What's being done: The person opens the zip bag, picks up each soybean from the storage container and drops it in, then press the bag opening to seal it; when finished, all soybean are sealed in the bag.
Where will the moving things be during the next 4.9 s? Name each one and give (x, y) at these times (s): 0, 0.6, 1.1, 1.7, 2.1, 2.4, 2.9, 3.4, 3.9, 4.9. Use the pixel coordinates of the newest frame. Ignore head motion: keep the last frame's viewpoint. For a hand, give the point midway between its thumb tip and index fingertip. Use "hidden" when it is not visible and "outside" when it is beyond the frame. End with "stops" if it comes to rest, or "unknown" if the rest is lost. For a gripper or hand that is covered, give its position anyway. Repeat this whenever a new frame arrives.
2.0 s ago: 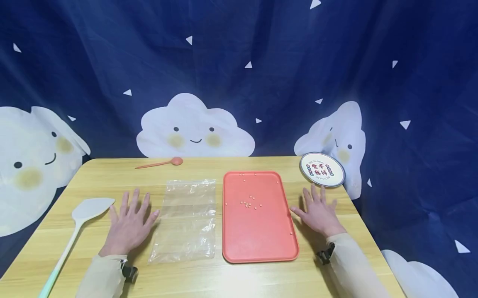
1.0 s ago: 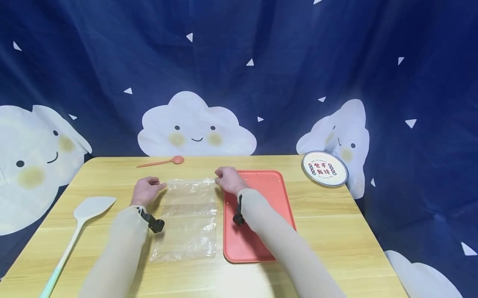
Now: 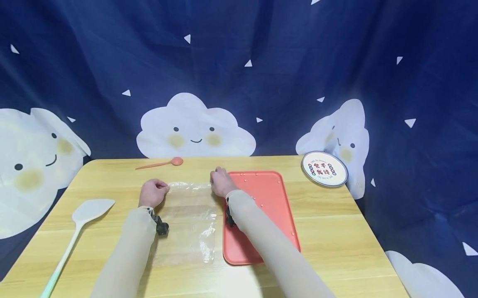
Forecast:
clear plastic zip bag: (187, 222) (188, 226) (196, 221) (230, 236) (231, 238) (231, 241) (233, 245) (235, 248) (237, 247) (239, 230)
left hand: (165, 187) (164, 187) (170, 188) (200, 201) (204, 205) (206, 208) (210, 204) (231, 214) (229, 215) (233, 232)
right hand: (212, 186) (209, 182) (228, 182) (248, 190) (246, 201) (249, 202) (249, 209) (244, 212) (237, 213) (245, 193)

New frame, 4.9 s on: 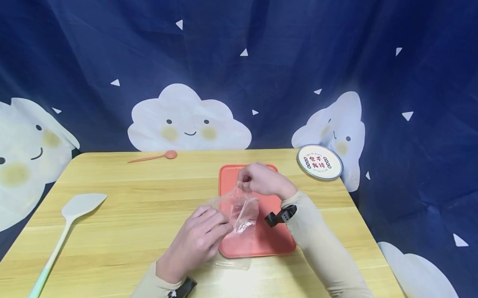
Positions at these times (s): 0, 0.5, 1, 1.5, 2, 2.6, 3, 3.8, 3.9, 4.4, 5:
clear plastic zip bag: (235, 225) (235, 222) (229, 225) (220, 224) (209, 221) (177, 216) (175, 215) (180, 215) (180, 215) (181, 215) (184, 218)
soybean: (258, 201) (258, 201) (258, 201) (258, 201) (258, 201) (258, 201) (258, 199) (255, 195) (251, 191) (216, 180) (178, 191)
left hand: (228, 228) (227, 230) (225, 219) (194, 201) (175, 193) (143, 189) (145, 193) (151, 197) (151, 197) (152, 197) (155, 197)
right hand: (240, 187) (242, 180) (233, 187) (230, 191) (240, 179) (258, 195) (255, 199) (254, 197) (252, 194) (213, 182) (176, 192)

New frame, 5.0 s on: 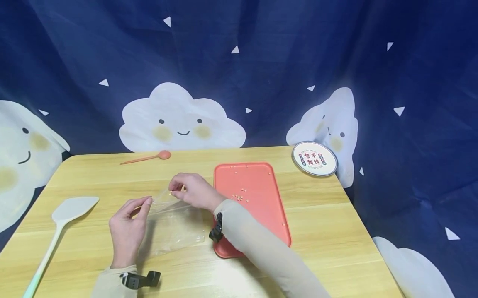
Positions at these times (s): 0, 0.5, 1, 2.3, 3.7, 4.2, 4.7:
right hand: (168, 193) (182, 186) (231, 185) (242, 198) (182, 191) (219, 177) (242, 189)

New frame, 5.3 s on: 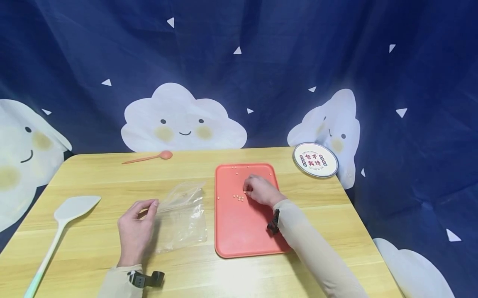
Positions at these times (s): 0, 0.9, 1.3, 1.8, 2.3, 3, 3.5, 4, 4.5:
soybean: (245, 191) (235, 180) (203, 182) (179, 195) hidden hidden hidden hidden hidden
right hand: (244, 193) (234, 184) (200, 183) (177, 195) (198, 185) (240, 191) (242, 200) (242, 200) (236, 193)

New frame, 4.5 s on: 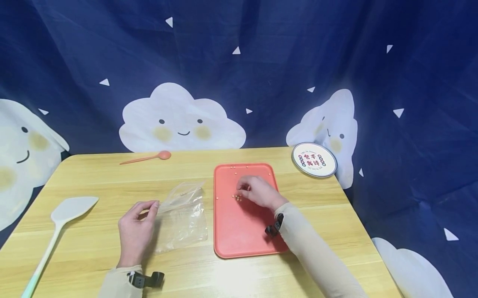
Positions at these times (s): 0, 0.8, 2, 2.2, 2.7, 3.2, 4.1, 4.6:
soybean: (237, 192) (185, 189) hidden hidden hidden hidden hidden hidden
soybean: hidden hidden hidden hidden (239, 198) (240, 198) (188, 186) (177, 195)
right hand: (235, 193) (182, 189) (227, 193) (236, 200) (238, 202) (240, 199) (187, 189) (174, 195)

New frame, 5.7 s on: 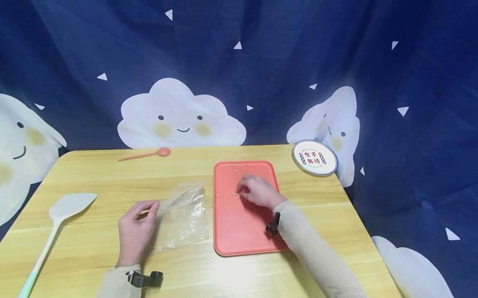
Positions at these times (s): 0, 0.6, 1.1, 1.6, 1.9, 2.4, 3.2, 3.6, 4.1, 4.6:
soybean: (240, 194) (239, 193) (233, 189) (200, 184) (184, 190) (182, 193) hidden hidden hidden hidden
right hand: (237, 193) (238, 194) (233, 190) (198, 185) (182, 191) (180, 193) (240, 204) (268, 220) (278, 221) (278, 221)

